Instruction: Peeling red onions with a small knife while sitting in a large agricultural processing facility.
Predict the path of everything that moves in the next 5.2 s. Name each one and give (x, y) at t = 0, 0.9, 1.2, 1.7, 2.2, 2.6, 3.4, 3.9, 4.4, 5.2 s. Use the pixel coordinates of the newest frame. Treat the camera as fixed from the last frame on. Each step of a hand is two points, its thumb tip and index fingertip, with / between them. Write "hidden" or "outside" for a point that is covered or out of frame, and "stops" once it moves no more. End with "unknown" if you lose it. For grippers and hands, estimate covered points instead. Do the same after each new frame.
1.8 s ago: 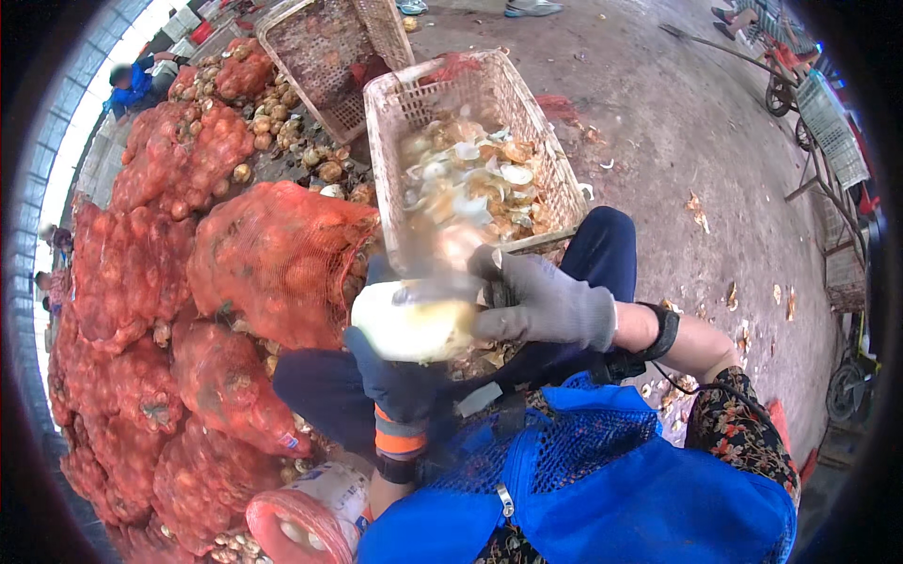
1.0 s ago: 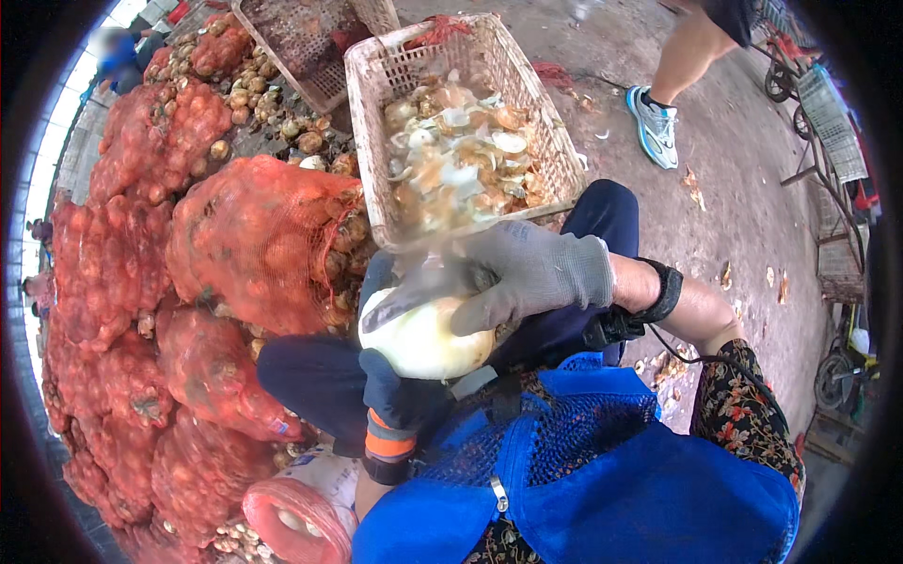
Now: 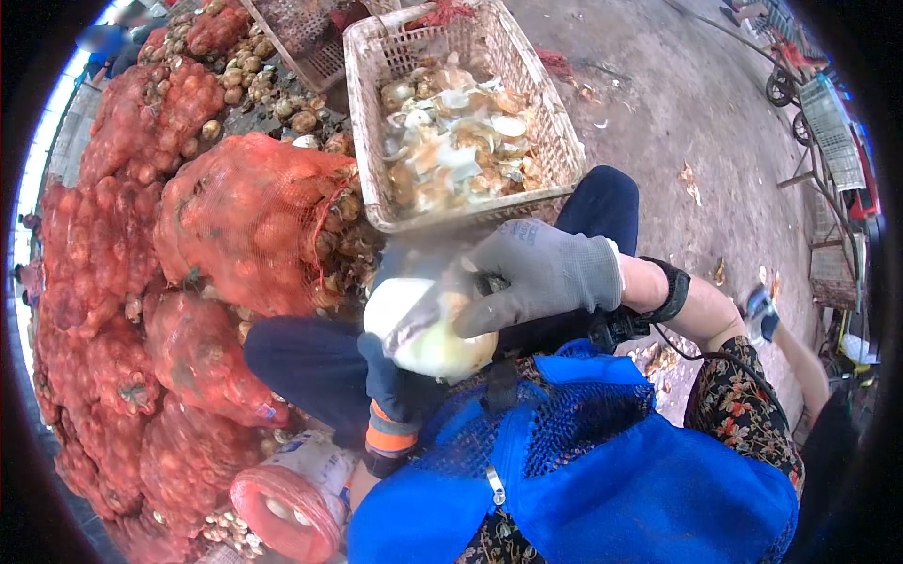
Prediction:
small knife: (430, 307) (408, 227) (440, 216) (413, 234) (444, 196) (398, 302) (436, 352) (446, 369) (490, 169) (484, 242)
large oval white onion: (427, 329) (351, 277) (401, 289) (427, 320) (408, 332) (426, 355) (440, 368) (409, 352) (348, 308) (397, 251)
left hand: (354, 329)/(420, 274) (390, 293)/(321, 259) (324, 330)/(362, 220) (423, 348)/(406, 290) (353, 341)/(378, 291) (452, 347)/(414, 303) (412, 348)/(430, 304) (384, 395)/(380, 334) (348, 335)/(322, 291) (325, 281)/(292, 223)
right hand: (472, 335)/(484, 292) (455, 230)/(462, 216) (466, 260)/(427, 226) (456, 263)/(448, 209) (478, 212)/(466, 169) (450, 344)/(445, 276) (471, 370)/(483, 315) (484, 372)/(481, 312) (505, 218)/(513, 185) (449, 221)/(409, 251)

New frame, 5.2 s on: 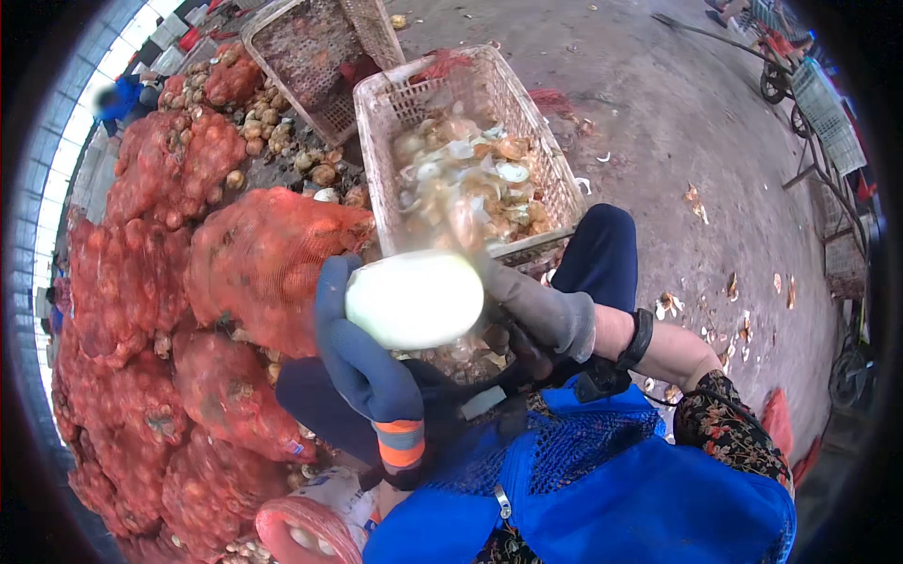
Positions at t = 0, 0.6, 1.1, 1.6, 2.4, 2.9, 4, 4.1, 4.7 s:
small knife: (487, 289) (479, 255) (501, 181) (354, 237) (476, 281) (409, 284) (439, 192) (427, 205) (388, 249)
large oval white onion: (413, 299) (406, 319) (399, 317) (404, 320) (418, 319) (411, 339) (359, 317) (363, 312) (382, 299)
left hand: (353, 325)/(323, 275) (426, 308)/(387, 288) (343, 327)/(389, 285) (361, 329)/(374, 289) (399, 336)/(399, 303) (441, 350)/(392, 310) (333, 339)/(317, 301) (339, 334)/(318, 298) (382, 324)/(333, 300)
right hand: (454, 273)/(424, 299) (447, 267)/(448, 262) (460, 185)/(451, 166) (398, 250)/(379, 185) (447, 292)/(431, 278) (434, 310)/(463, 264) (474, 208)/(471, 170) (448, 229)/(445, 194) (388, 272)/(392, 266)

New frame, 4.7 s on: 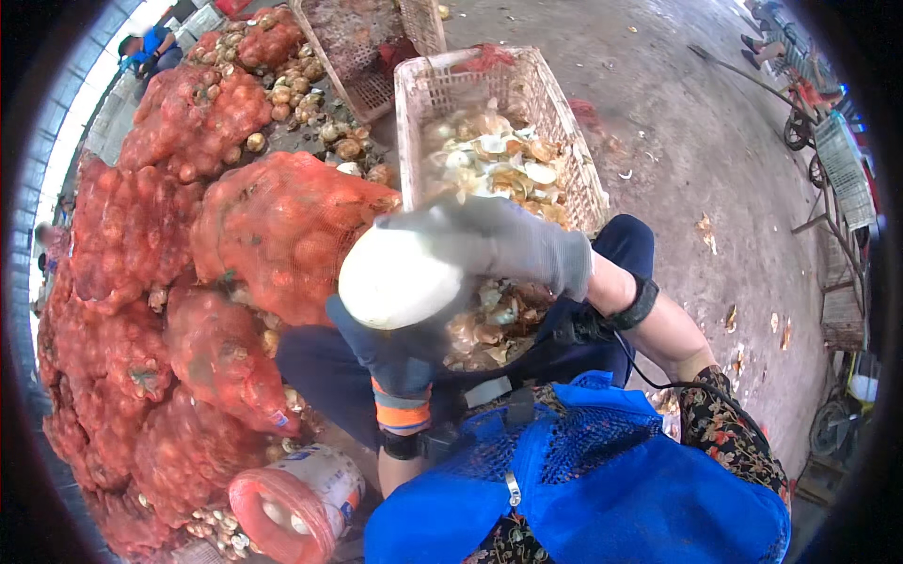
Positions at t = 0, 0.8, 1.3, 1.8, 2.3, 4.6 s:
small knife: (423, 223) (404, 315) (401, 291) (455, 313) (506, 265) (473, 257)
large oval white onion: (401, 276) (379, 269) (385, 262) (375, 257) (275, 520) (275, 520)
left hand: (403, 298)/(354, 269) (411, 299)/(343, 285) (395, 286)/(334, 259) (293, 340)/(293, 294) (236, 519)/(218, 527) (390, 289)/(407, 259)
right hand: (424, 244)/(422, 241) (434, 317)/(442, 297) (443, 296)/(455, 278) (483, 319)/(477, 306) (484, 217)/(476, 226) (454, 296)/(446, 268)

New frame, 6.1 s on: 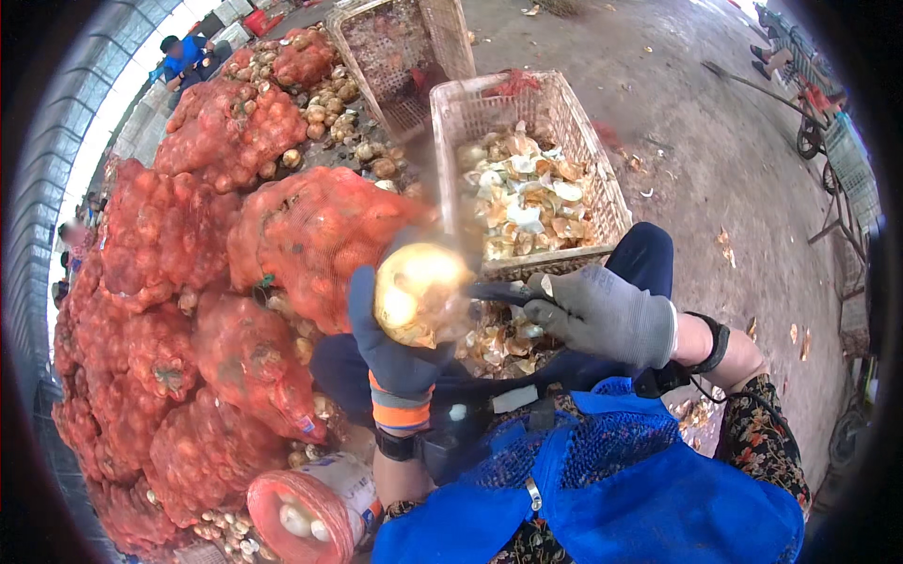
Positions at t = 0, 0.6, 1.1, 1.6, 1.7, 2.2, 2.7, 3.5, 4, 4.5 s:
small knife: (497, 293) (493, 294) (502, 292) (525, 232) (521, 237) (501, 311) (490, 223) (580, 203) (563, 215) (542, 230)
golden-skinned onion: (422, 293) (430, 285) (457, 269) (494, 265) (495, 263) (448, 286) (440, 297) (486, 274) (497, 262) (486, 280)
left hand: (380, 296)/(372, 249) (377, 302)/(348, 267) (457, 277)/(444, 252) (466, 280)/(451, 260) (466, 267)/(449, 255) (408, 289)/(425, 267) (389, 298)/(417, 267) (469, 257)/(466, 266) (490, 248)/(490, 255) (483, 271)/(484, 261)
right hand: (532, 308)/(521, 294) (500, 302)/(512, 330) (518, 317)/(500, 300) (524, 287)/(511, 253) (518, 290)/(510, 255) (510, 352)/(501, 334) (497, 240)/(482, 223) (588, 198)/(567, 197) (555, 258)/(528, 268) (549, 284)/(540, 271)

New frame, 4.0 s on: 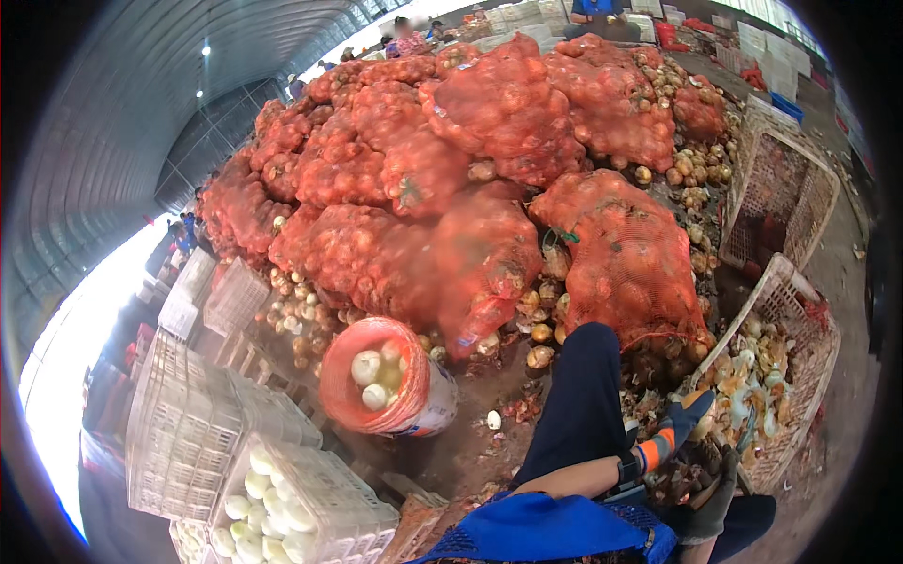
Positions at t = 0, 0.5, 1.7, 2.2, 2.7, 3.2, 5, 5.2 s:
small knife: (763, 441) (752, 433) (693, 452) (740, 432) (718, 440) (716, 443) (753, 437) (763, 421)
golden-skinned onion: (697, 416) (692, 418) (688, 417) (693, 414) (696, 410) (694, 410) (697, 434) (707, 420)
left hand: (708, 404)/(698, 407) (700, 412)/(702, 407) (683, 385)/(698, 397) (702, 407)/(699, 396) (695, 389)/(703, 399) (695, 392)/(703, 397) (695, 409)/(706, 410) (700, 404)/(708, 388)
right hand: (734, 457)/(718, 443) (719, 466)/(724, 453) (684, 471)/(702, 454) (723, 462)/(733, 456) (704, 471)/(718, 452) (701, 467)/(712, 460) (728, 452)/(727, 443) (745, 433)/(742, 426)

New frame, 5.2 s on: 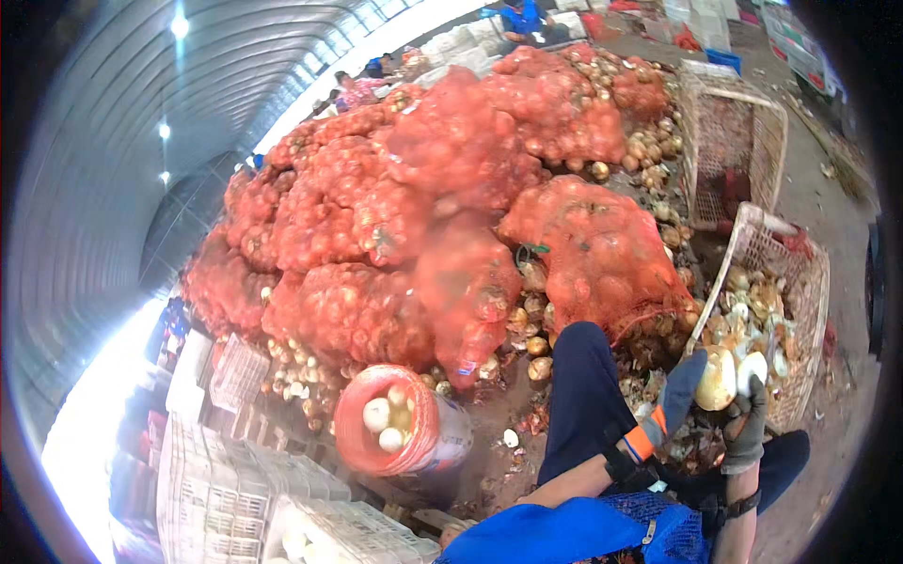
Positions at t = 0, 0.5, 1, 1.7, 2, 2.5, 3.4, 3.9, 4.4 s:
small knife: (769, 360) (785, 334) (750, 329) (765, 361) (770, 352) (730, 385) (713, 393) (744, 395) (710, 403)
golden-skinned onion: (713, 378) (694, 343) (693, 352) (696, 363) (720, 376) (699, 367) (666, 335) (710, 399) (706, 423)
left hand: (701, 365)/(705, 348) (665, 336)/(690, 319) (692, 359)/(700, 335) (711, 395)/(706, 352) (707, 374)/(716, 341) (678, 360)/(702, 342) (643, 328)/(677, 313) (722, 406)/(733, 386) (701, 393)/(719, 388)
right hand: (755, 377)/(750, 371) (779, 377)/(768, 374) (720, 369)/(720, 357) (745, 407)/(748, 379) (746, 389)/(745, 372) (737, 442)/(740, 418) (709, 442)/(721, 421) (732, 427)/(732, 408) (711, 440)/(720, 406)

